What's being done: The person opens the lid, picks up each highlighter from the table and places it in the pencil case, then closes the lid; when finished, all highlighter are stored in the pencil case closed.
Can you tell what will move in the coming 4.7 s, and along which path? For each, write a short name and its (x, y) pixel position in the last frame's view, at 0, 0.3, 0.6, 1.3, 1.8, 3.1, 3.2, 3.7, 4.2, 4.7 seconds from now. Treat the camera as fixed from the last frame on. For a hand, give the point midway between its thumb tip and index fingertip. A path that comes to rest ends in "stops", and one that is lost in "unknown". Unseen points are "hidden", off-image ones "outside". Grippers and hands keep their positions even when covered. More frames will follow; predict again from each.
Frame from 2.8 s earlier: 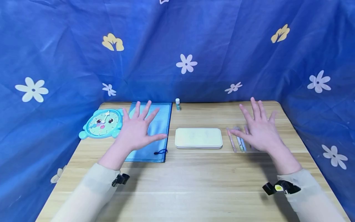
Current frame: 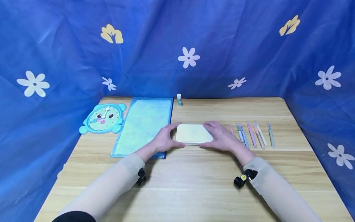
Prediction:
white pencil case: (199, 134) (199, 133) (199, 133) (200, 133) (201, 133) (201, 128) stops
right hand: (192, 135) (192, 133) (192, 133) (197, 130) (209, 126) (208, 111) stops

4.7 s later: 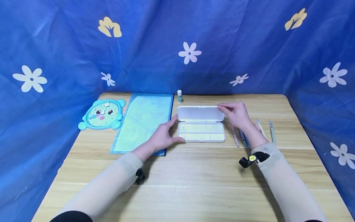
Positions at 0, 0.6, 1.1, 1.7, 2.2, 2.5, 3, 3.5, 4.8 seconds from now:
right hand: (209, 106) (209, 106) (208, 106) (210, 104) (217, 103) (222, 105) (226, 110) (228, 117) (223, 131)

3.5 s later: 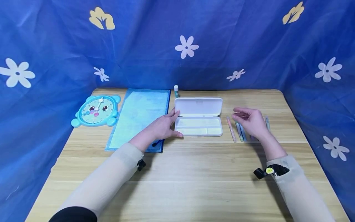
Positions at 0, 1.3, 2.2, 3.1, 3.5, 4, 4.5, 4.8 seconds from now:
coral pink highlighter: (231, 129) (231, 129) (234, 115) (215, 110) (207, 115) (199, 122) (197, 124) (197, 125)
right hand: (225, 113) (220, 127) (222, 113) (202, 109) (193, 114) (187, 122) stops

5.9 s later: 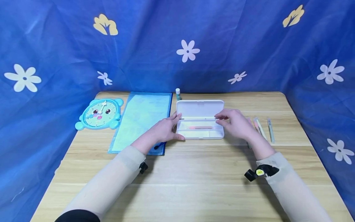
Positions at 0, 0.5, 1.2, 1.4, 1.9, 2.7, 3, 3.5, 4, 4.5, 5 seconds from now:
teal highlighter: (244, 134) (244, 134) (246, 135) (246, 136) (245, 135) (241, 120) (237, 117) (219, 115) (203, 120) (198, 125) (200, 125)
right hand: (207, 119) (223, 116) (236, 128) (236, 130) (234, 132) (229, 117) (223, 114) (204, 114) (189, 120) (185, 124) (187, 123)

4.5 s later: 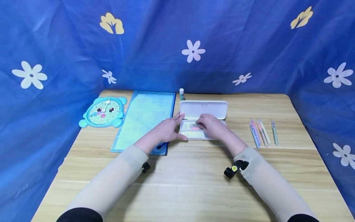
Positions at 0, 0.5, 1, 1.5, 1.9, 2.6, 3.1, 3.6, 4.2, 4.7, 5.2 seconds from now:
blue highlighter: (255, 136) (255, 136) (255, 136) (255, 136) (258, 138) (255, 135) (252, 123) (238, 116) (210, 118) (201, 123) (201, 125)
right hand: (188, 125) (191, 124) (209, 120) (236, 121) (244, 130) (242, 133) (240, 121) (225, 114) (197, 117) (188, 122) (188, 125)

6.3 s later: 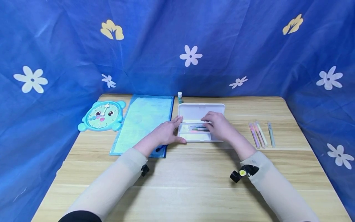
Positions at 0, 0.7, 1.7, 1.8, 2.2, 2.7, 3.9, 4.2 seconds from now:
purple-pink highlighter: (255, 136) hidden (255, 136) (254, 135) (253, 133) (249, 125) (206, 120) (201, 123)
right hand: (193, 123) (227, 118) (244, 133) (244, 133) (243, 132) (239, 124) (194, 120) (188, 122)

